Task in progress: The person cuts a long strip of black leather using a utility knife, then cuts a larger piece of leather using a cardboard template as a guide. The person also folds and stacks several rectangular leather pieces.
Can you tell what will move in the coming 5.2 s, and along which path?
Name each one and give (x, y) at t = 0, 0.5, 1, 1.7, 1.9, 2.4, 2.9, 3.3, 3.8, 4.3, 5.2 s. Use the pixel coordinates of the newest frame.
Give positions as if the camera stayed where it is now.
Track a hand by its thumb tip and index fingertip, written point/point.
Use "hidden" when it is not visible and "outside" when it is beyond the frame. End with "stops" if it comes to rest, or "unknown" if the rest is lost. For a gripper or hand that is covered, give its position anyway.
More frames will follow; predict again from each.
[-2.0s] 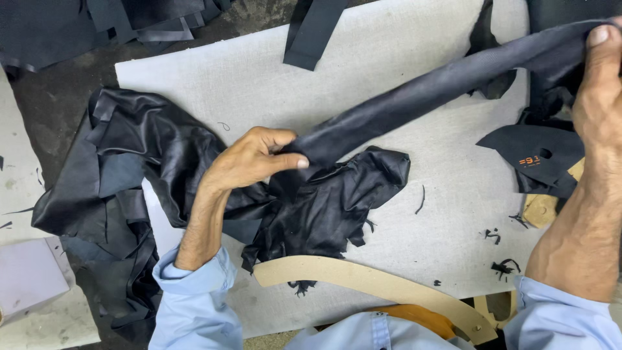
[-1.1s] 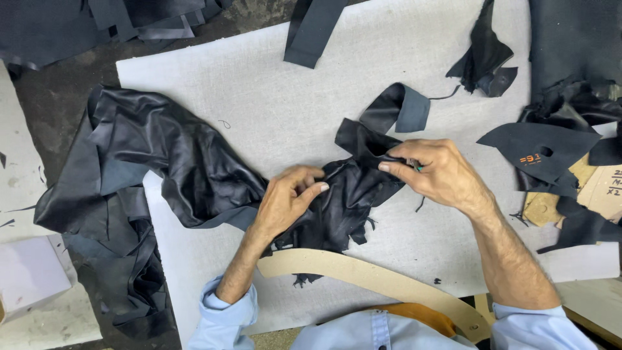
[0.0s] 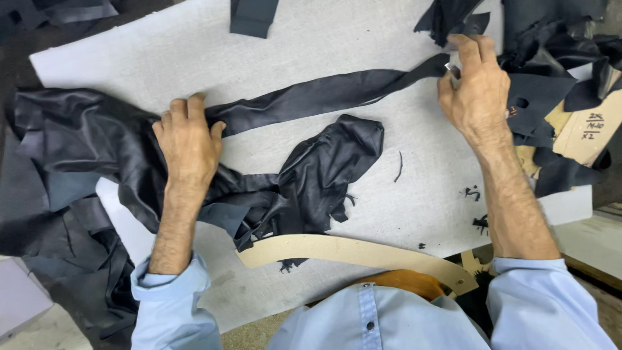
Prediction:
long glossy black leather strip: (306, 97) (269, 108) (260, 115) (264, 115) (264, 123) (265, 145) (269, 94) (270, 161) (425, 178) (413, 232) (313, 199)
teal utility knife: (451, 71) (439, 75) (387, 129) (377, 140) (373, 143) (383, 184) (414, 216) (445, 132) (518, 172) (566, 199) hidden
left hand: (223, 126)/(202, 102) (363, 95)/(363, 58) (365, 52)/(356, 43) (353, 76)/(349, 69) (369, 89)/(358, 80) (341, 61)/(332, 60) outside (403, 123)/(399, 108) (334, 229)/(322, 222) (294, 293)/(286, 288) (229, 263)/(214, 251)
right hand: (447, 76)/(452, 43) (424, 57)/(417, 50) (371, 89)/(362, 76) (351, 126)/(352, 120) (348, 137)/(347, 120) (360, 171)/(354, 160) (402, 208)/(395, 208) (404, 111)/(414, 81) (556, 132)/(562, 129) (527, 172)/(541, 167) (391, 260)/(405, 229)

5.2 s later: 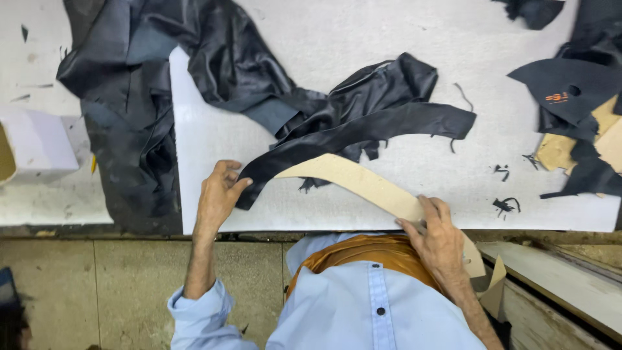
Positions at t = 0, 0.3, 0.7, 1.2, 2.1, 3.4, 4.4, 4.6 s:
long glossy black leather strip: (350, 133) (339, 143) (306, 152) (315, 155) (314, 163) stops
matte dark grey leather strip: outside outside outside outside outside (309, 257) (337, 161) (341, 158)
curved cardboard template: (379, 192) (383, 188) (519, 177) (519, 109) (534, 139) stops
left hand: (248, 181)/(238, 166) (239, 175)/(236, 170) (214, 189)/(208, 185) (226, 191)/(205, 176) (304, 219)/(284, 183) (280, 273)/(277, 259) (257, 175)/(248, 161) (265, 190)/(255, 158)
right hand: (399, 225)/(421, 200) (432, 218)/(441, 212) (561, 238)/(573, 236) (528, 163)/(542, 151) (402, 71)/(414, 58) (366, 247)/(364, 235) (426, 164)/(444, 148) (423, 158)/(451, 150)

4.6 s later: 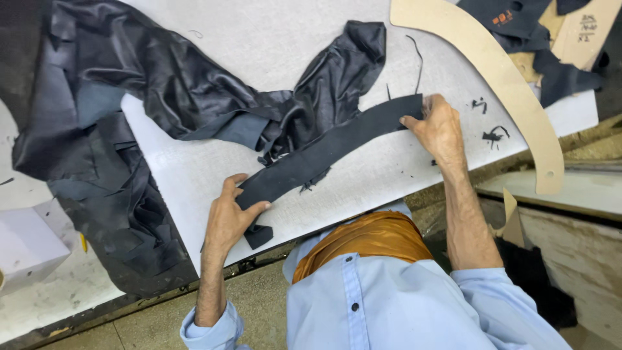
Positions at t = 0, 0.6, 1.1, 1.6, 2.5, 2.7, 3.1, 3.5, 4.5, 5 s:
long glossy black leather strip: (258, 235) (412, 118) (328, 180) (328, 160) hidden hidden hidden hidden hidden hidden
matte dark grey leather strip: (326, 148) (426, 124) (341, 158) (323, 179) outside outside hidden hidden hidden hidden
curved cardboard template: (501, 70) (501, 70) (501, 70) (501, 70) (501, 70) (501, 70) (501, 70) (501, 70) (541, 264) outside
teal utility knife: hidden (570, 114) (413, 153) (381, 167) outside outside (388, 182) (513, 144) (539, 313) outside
large ragged black leather hide: (233, 105) (233, 105) (233, 105) (233, 105) (233, 105) (233, 105) (233, 105) (227, 109) (308, 101) hidden
left hand: (264, 206)/(242, 178) (305, 194)/(293, 173) (298, 190)/(288, 175) (282, 174)/(276, 160) (295, 172)/(287, 163) (291, 170)/(280, 162) (285, 171)/(260, 156) (236, 148)/(228, 149) (439, 148)/(429, 97) (460, 157)/(477, 122)
right hand: (403, 120)/(425, 104) (540, 90)/(554, 80) (388, 157)/(395, 134) (385, 168)/(374, 150) unknown

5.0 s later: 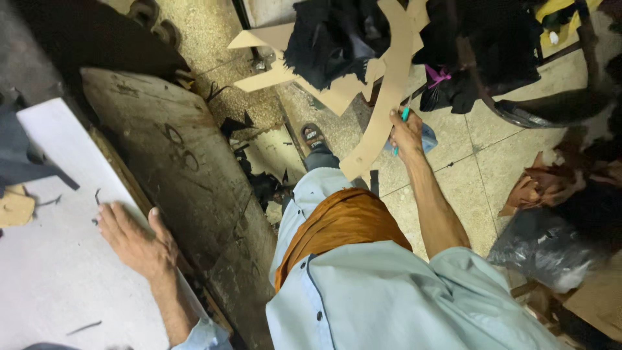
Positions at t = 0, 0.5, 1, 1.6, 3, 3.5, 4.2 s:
curved cardboard template: (392, 87) (424, 50) (406, 34) stops
teal utility knife: (403, 119) (439, 63) (401, 93) (372, 35) hidden (500, 171) (412, 174)
crumpled black leather bundle: (335, 41) (335, 41) (335, 41) (338, 31) hidden (586, 111) hidden
left hand: (156, 203)/(108, 197) (142, 217)/(107, 218) (130, 218)/(112, 219) (144, 213)/(111, 218) unknown
right hand: (388, 101)/(385, 101) (430, 35)/(427, 32) (385, 77)/(395, 69) outside/(361, 13) unknown

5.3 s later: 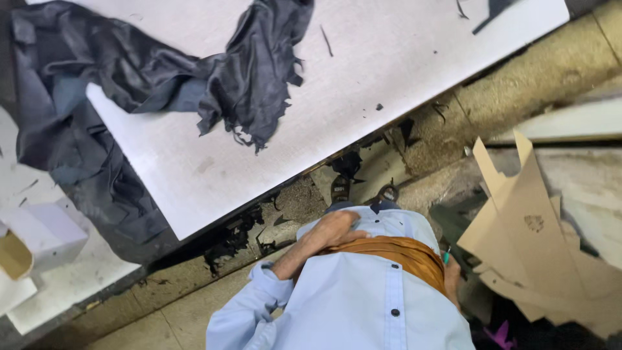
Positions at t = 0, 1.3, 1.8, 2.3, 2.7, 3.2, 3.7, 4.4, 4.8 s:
teal utility knife: (446, 258) (340, 99) (404, 27) outside (425, 84) (430, 44) (439, 57) outside (435, 61)
large ragged black leather hide: (170, 73) (189, 108) (229, 114) outside (238, 71) stops
left hand: (368, 233)/(357, 221) (281, 194)/(279, 185) (262, 194)/(280, 185) (68, 34)/(67, 16) (238, 167)/(240, 152) (288, 127)/(261, 97) (349, 114)/(313, 67) (332, 112)/(298, 72) (316, 126)/(264, 101)
right hand: (435, 231)/(432, 234) (344, 99)/(315, 85) (389, 53)/(377, 53) outside (416, 79)/(413, 65) (424, 45)/(424, 37) (437, 53)/(443, 40) outside (422, 57)/(430, 30)

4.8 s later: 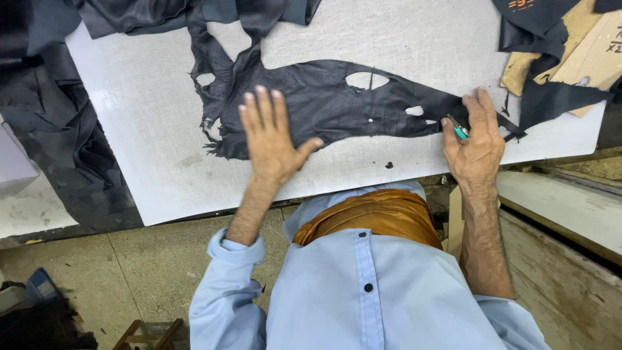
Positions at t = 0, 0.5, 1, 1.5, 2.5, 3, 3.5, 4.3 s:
teal utility knife: (459, 131) (468, 132) (472, 135) (412, 144) (371, 152) (350, 156) (341, 157) (347, 154)
large ragged black leather hide: (253, 78) (253, 78) (253, 78) (265, 71) (290, 120) (275, 120) (267, 123) (259, 133)
left hand: (319, 142)/(274, 96) (296, 130)/(255, 86) (306, 169)/(276, 126) (280, 125)/(281, 120) (151, 120)/(138, 115) (118, 108)/(119, 108) (171, 116)/(157, 114) (154, 134)/(158, 125)
right hand: (449, 121)/(468, 98) (457, 124)/(478, 107) (460, 126)/(484, 109) (396, 135)/(407, 115) (532, 106)/(533, 96) (341, 149)/(341, 133) (327, 159)/(335, 136) (333, 154)/(339, 137)

